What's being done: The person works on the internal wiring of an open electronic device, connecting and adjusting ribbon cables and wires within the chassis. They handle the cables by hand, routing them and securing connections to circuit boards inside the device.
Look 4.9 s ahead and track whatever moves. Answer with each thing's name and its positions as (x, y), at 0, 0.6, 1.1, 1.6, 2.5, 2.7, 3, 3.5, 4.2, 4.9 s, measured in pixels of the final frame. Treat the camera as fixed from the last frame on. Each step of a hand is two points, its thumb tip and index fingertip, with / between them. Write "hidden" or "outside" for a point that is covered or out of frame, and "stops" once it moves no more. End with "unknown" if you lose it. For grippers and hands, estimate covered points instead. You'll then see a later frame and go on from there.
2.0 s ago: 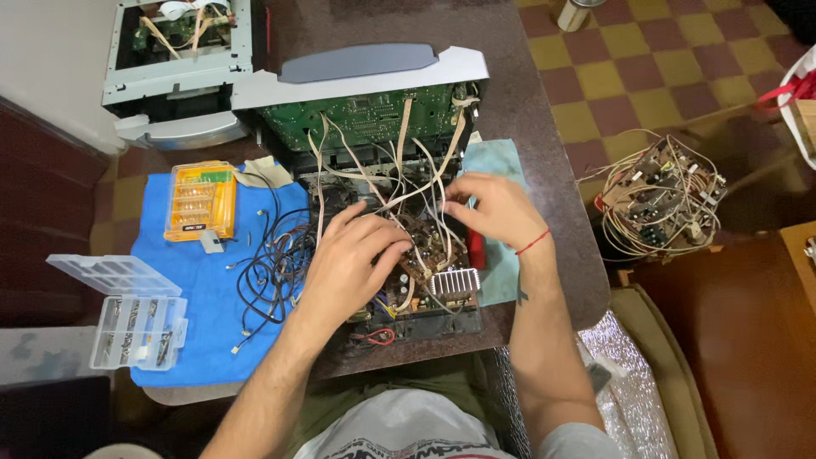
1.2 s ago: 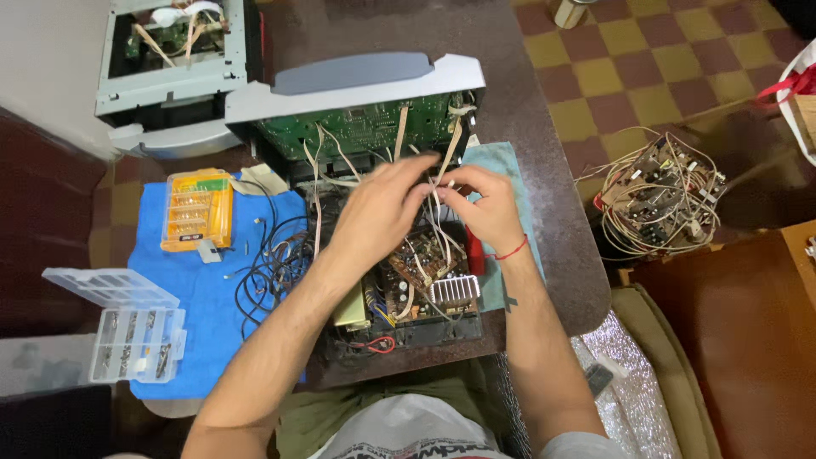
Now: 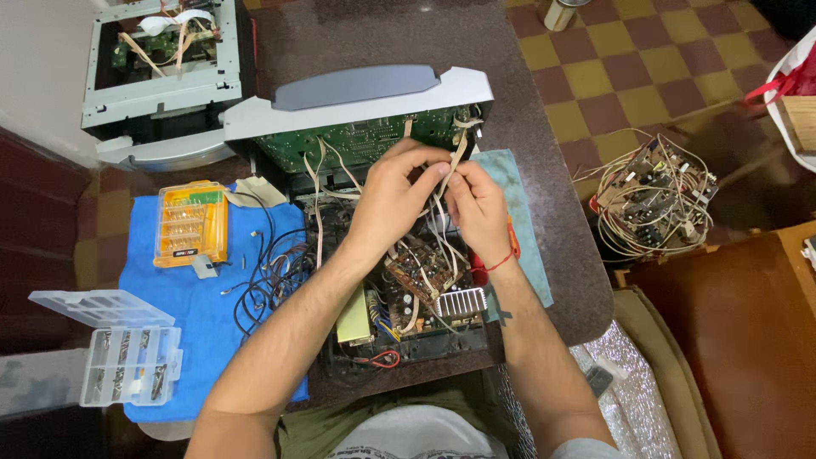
beige ribbon cable: (451, 170) (455, 164) (458, 163) (459, 165) (459, 167) (459, 167) (460, 166) (460, 166) (463, 162) (467, 164)
thin wire with white connector: (440, 196) (448, 181) (448, 178) (452, 177) (449, 181) (449, 175) (455, 171) (452, 178) stops
right hand: (456, 173)/(440, 177) (454, 177)/(445, 176) (455, 183)/(453, 175) (461, 179)/(459, 172) (460, 181)/(458, 174) (460, 180)/(457, 174) (459, 181)/(457, 175) (459, 173)/(478, 150) (473, 167)/(486, 117) (468, 136)/(475, 100)

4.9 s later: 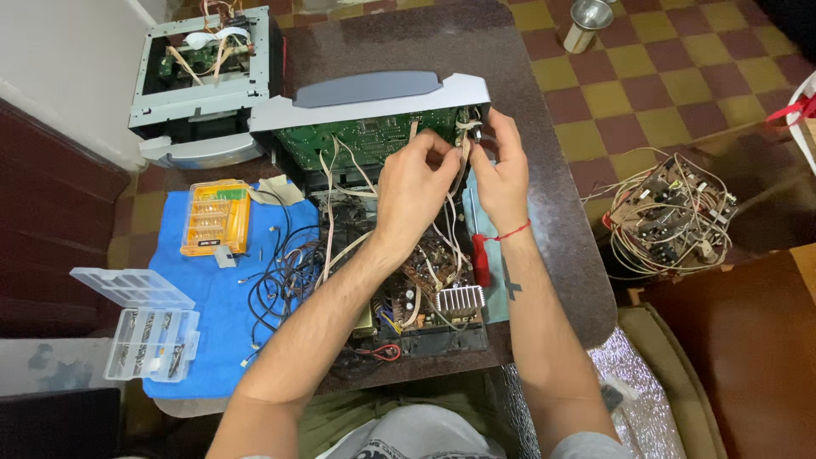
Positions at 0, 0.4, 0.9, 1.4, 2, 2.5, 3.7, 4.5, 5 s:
right hand: (470, 140)/(476, 107) (471, 145)/(478, 108) (466, 139)/(476, 107) (469, 140)/(477, 109) (471, 147)/(484, 115) (469, 148)/(485, 117) (457, 157)/(464, 155) (467, 157)/(469, 153) (469, 152)/(469, 151)

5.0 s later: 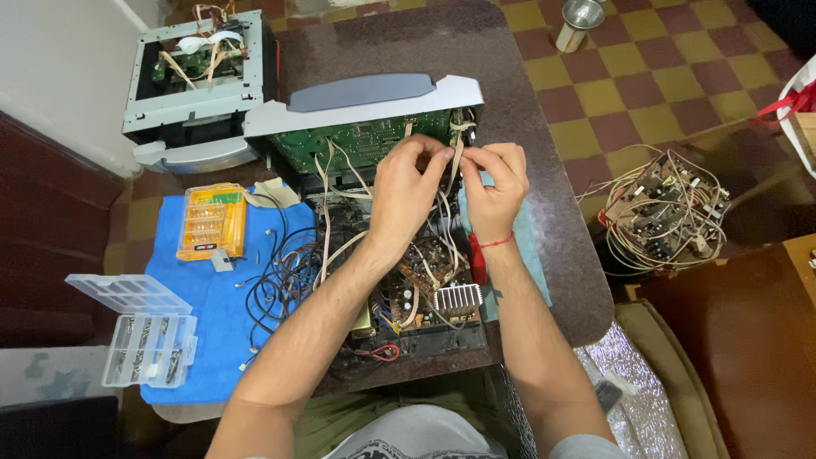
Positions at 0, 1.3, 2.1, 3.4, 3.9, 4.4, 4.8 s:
left hand: (448, 148)/(446, 150) (449, 142)/(451, 136) stops

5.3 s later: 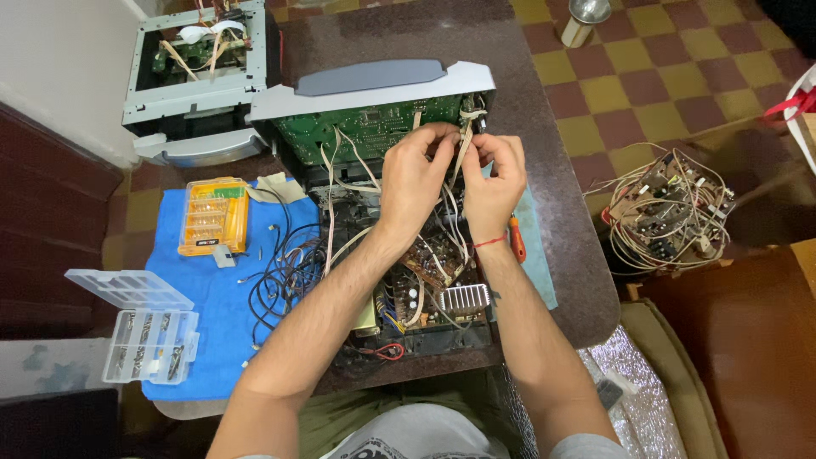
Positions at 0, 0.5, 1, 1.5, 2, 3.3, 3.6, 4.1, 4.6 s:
thin wire with white connector: (454, 161) (458, 170) (458, 180) (461, 182) (461, 186) (456, 177) (450, 175) (454, 178) (456, 172)
left hand: (453, 134)/(458, 128) (452, 148)/(455, 140) (452, 178)/(462, 159) (463, 184)/(459, 169) (460, 186)/(461, 177) (464, 174)/(459, 156) (455, 165)/(452, 151) (457, 153)/(463, 147) (459, 153)/(455, 138)

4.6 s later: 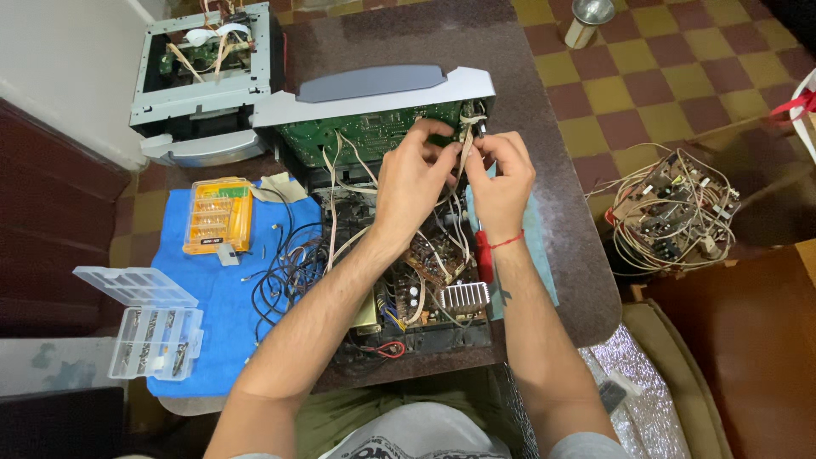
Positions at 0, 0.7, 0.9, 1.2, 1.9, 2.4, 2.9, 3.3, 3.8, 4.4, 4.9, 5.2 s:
left hand: (458, 152)/(454, 137) (456, 148)/(462, 134) (458, 146)/(464, 133) (458, 146)/(463, 134) (455, 140)/(460, 132) (455, 136)/(462, 129) (454, 134)/(464, 128) (456, 138)/(461, 128) (459, 141)/(461, 131) (454, 141)/(463, 133) (460, 145)/(464, 134) (462, 144)/(465, 135)
right hand: (471, 145)/(472, 143) (472, 147)/(469, 145) (471, 147)/(467, 144) (473, 145)/(470, 142) (472, 139)/(472, 140) (470, 139)/(471, 142) (471, 137)/(472, 142) (483, 139)/(499, 105) (478, 140)/(481, 105) (480, 145)/(486, 111) stops

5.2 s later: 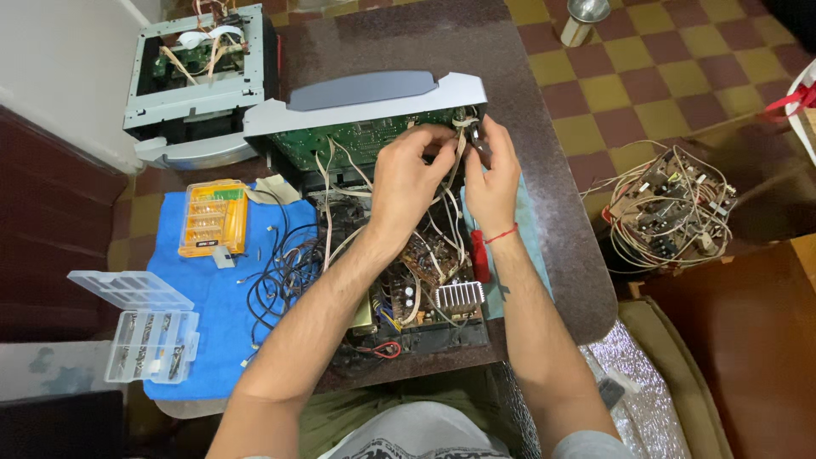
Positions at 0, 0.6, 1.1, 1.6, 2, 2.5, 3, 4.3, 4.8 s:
beige ribbon cable: (458, 156) hidden hidden (466, 138) (460, 156) (458, 154) (455, 161) stops
thin wire with white connector: (447, 176) (457, 206) (457, 206) (457, 206) (457, 206) (457, 206) (457, 206) (457, 206) (448, 199)
left hand: (452, 144)/(456, 135) (464, 129)/(455, 136) (477, 128)/(448, 139) (471, 129)/(451, 140) (454, 124)/(446, 132) (452, 147)/(453, 135) (444, 141)/(454, 135) (437, 175)/(444, 152) (442, 178)/(447, 173)

